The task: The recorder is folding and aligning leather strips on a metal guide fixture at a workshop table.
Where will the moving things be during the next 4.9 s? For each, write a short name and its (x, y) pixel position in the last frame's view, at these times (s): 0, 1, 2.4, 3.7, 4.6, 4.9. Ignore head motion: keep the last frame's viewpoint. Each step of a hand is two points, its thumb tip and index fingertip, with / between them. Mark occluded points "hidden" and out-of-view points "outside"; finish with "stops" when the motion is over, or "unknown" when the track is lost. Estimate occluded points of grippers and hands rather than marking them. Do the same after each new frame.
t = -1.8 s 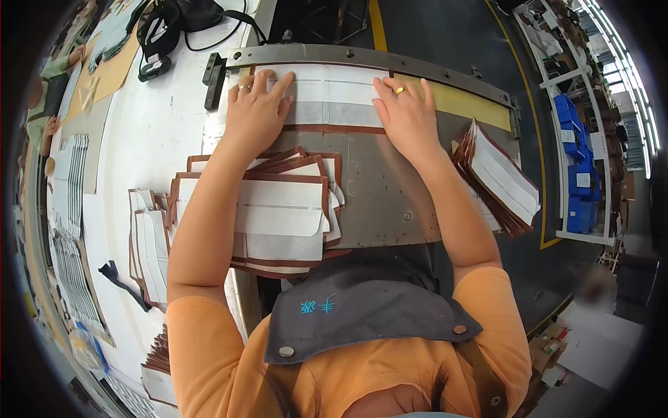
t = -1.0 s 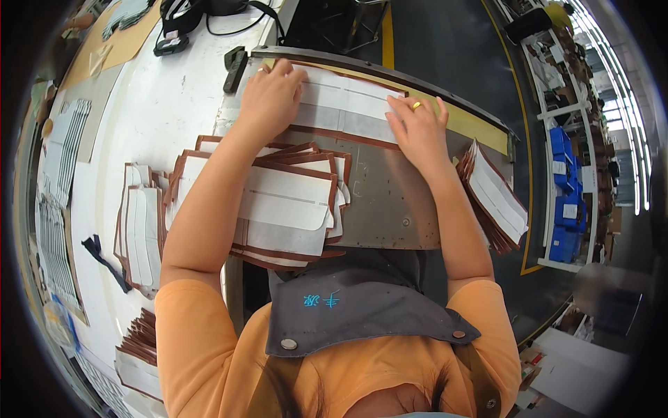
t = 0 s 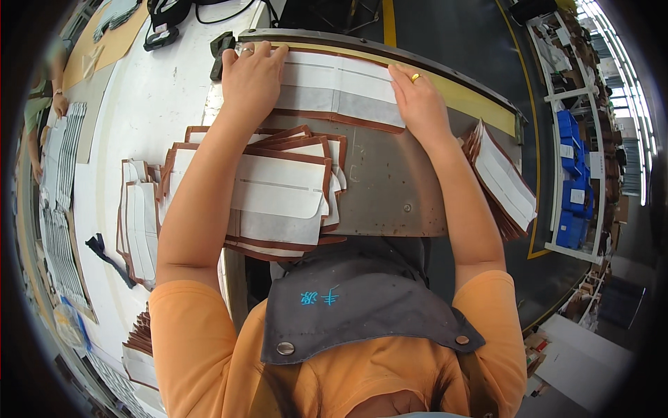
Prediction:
left hand: (275, 62)/(280, 49) (274, 65)/(279, 50) (309, 83)/(316, 68) (318, 85)/(325, 63) (297, 68)/(289, 47) (291, 62)/(283, 40)
right hand: (392, 83)/(392, 70) (417, 77)/(408, 67) (361, 99)/(364, 101) (366, 69)/(364, 57) (396, 71)/(389, 64) (408, 86)/(418, 89)

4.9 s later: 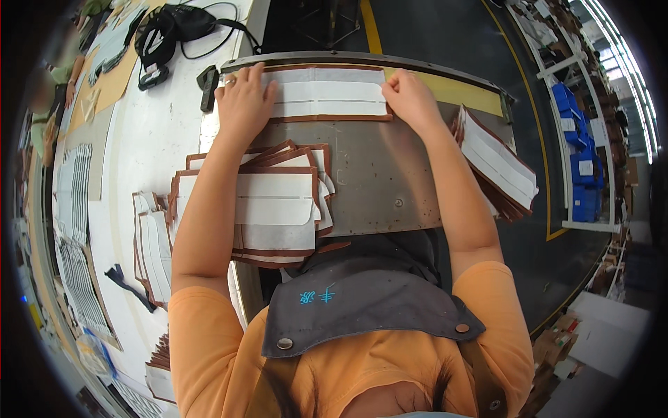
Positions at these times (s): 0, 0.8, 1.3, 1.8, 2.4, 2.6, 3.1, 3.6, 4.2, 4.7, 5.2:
brown leather panel with white lining: (317, 93) (495, 153) stops
brown leather panel with white lining: hidden hidden (291, 127) (309, 93) (316, 95) (315, 95) (314, 99) (316, 99) (314, 107) (321, 104) (314, 98)
left hand: (270, 85)/(260, 67) (266, 146)/(263, 144) (270, 118)/(267, 117) (279, 104)/(281, 91) (270, 99)/(270, 76) (270, 99)/(271, 75) (270, 104)/(273, 83) (270, 101)/(274, 84) (268, 95)/(261, 77) (264, 92)/(265, 77) (260, 82)/(243, 51)
right hand: (383, 86)/(394, 87) (449, 126)/(450, 116) (322, 133)/(329, 127) (365, 63)/(366, 60) (360, 98)/(363, 77) (359, 97)/(362, 75) (360, 99)/(359, 80) (363, 103)/(362, 83) (286, 82)/(278, 76) (364, 86)/(368, 75) (298, 74)/(300, 63)

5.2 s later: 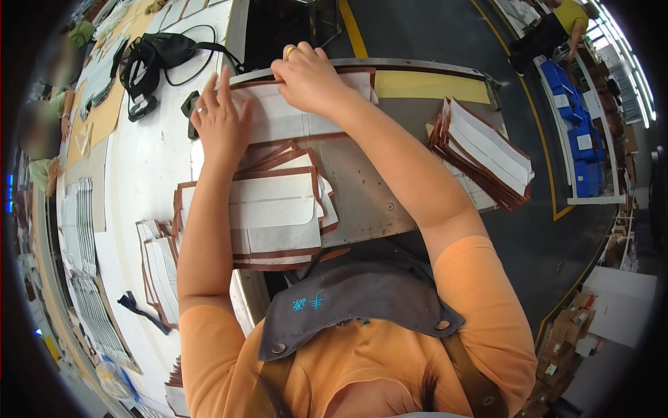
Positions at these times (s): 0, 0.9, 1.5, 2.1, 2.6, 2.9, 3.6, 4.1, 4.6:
brown leather panel with white lining: (301, 110) (300, 108) (301, 106) (302, 107) (298, 109) (300, 109) (436, 81) (482, 138) (486, 145)
left hand: (245, 100)/(225, 72) (275, 118)/(275, 94) (279, 114)/(277, 90) (276, 114)/(276, 95) (264, 103)/(253, 84) (260, 104)/(247, 88) (228, 90)/(219, 75) (238, 93)/(233, 77) (247, 95)/(242, 81)
right hand: (282, 87)/(282, 77) (345, 110)/(341, 86) (347, 105)/(338, 88) (345, 101)/(335, 85) (277, 94)/(266, 87) (327, 80)/(322, 77) (510, 91)/(516, 95) (519, 146)/(521, 142) (444, 154)/(440, 135)

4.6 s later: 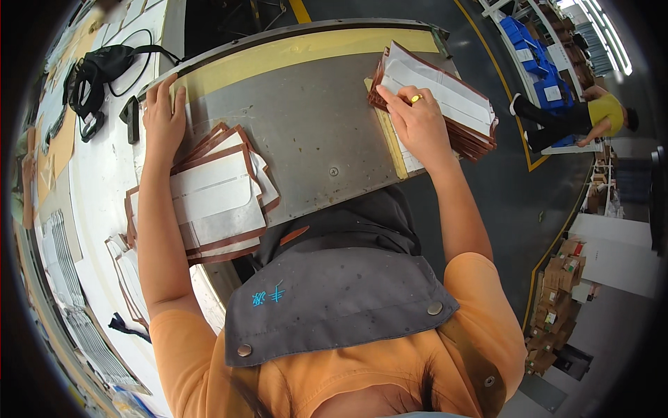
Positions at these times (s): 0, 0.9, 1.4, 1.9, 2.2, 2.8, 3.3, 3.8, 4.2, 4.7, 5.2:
brown leather panel with white lining: hidden (203, 142) (222, 88) (225, 92) (227, 88) (228, 93) (225, 96) (228, 99) (231, 95) (230, 9) (230, 89)
left hand: (179, 89)/(175, 75) (167, 79)/(162, 64) (188, 93)/(186, 77) (198, 103)/(194, 81) (200, 100)/(197, 79) (196, 106)/(189, 88) (184, 103)/(178, 87) (184, 103)/(173, 90) (179, 103)/(176, 95) (145, 79)/(127, 62) (207, 105)/(205, 82)
right hand: (392, 109)/(384, 90) (230, 120)/(229, 118) (276, 28)/(275, 27) (275, 74)/(274, 55) (277, 69)/(275, 49) (286, 76)/(274, 57) (277, 75)/(271, 58) (196, 86)/(183, 83) (255, 64)/(256, 54) (247, 27)/(254, 31) (272, 81)/(267, 60)

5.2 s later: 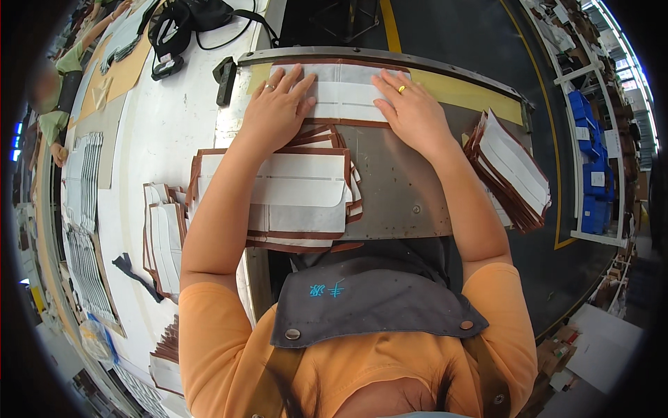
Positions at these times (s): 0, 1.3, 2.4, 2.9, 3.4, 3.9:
brown leather panel with white lining: (340, 93) (342, 90) (520, 165) stops
brown leather panel with white lining: hidden hidden hidden (341, 109) (379, 77) (356, 85)
left hand: (308, 97)/(311, 74) (303, 80)/(290, 60) (303, 135)/(298, 130) (323, 110)/(324, 109) (336, 114)/(344, 95) (360, 164)/(369, 150)
right hand: (378, 101)/(377, 78) (313, 74)/(307, 68) (569, 183)/(571, 184) (353, 104)/(352, 107) (402, 70)/(400, 72) (403, 65)/(402, 76)

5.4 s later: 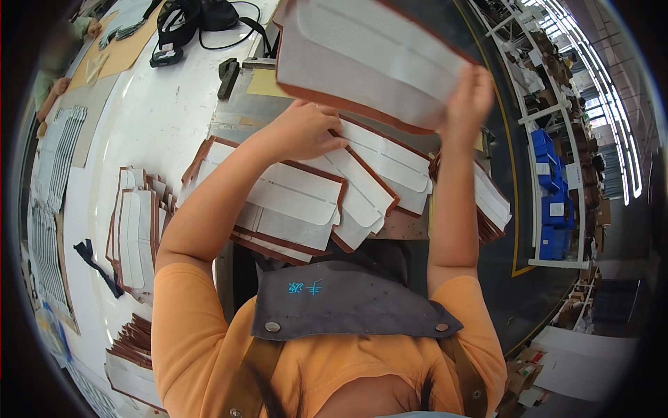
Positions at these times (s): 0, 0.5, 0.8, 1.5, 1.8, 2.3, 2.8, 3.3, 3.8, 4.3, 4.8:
brown leather panel with white lining: (371, 61) (332, 105) (334, 107) (333, 110) (333, 112) (331, 113) (324, 117) (334, 115) (381, 61) (329, 104) (332, 107)
left hand: (342, 146)/(336, 139) (301, 99)/(298, 79) (301, 101)/(297, 81) (296, 102)/(296, 82) (295, 104)/(297, 86) (284, 95)/(280, 74) (289, 95)/(282, 78) (290, 90)/(284, 80) (246, 41)/(243, 28) (303, 108)/(308, 90) (313, 113)/(314, 91)
right hand: (468, 66)/(460, 68) (376, 110)/(381, 93) (372, 115)/(378, 96) (368, 121)/(372, 102) (368, 124)/(372, 105) (364, 122)/(367, 104) (317, 89)/(308, 82) (333, 92)/(337, 81) (397, 57)/(391, 67) (362, 119)/(365, 99) (370, 116)/(369, 99)

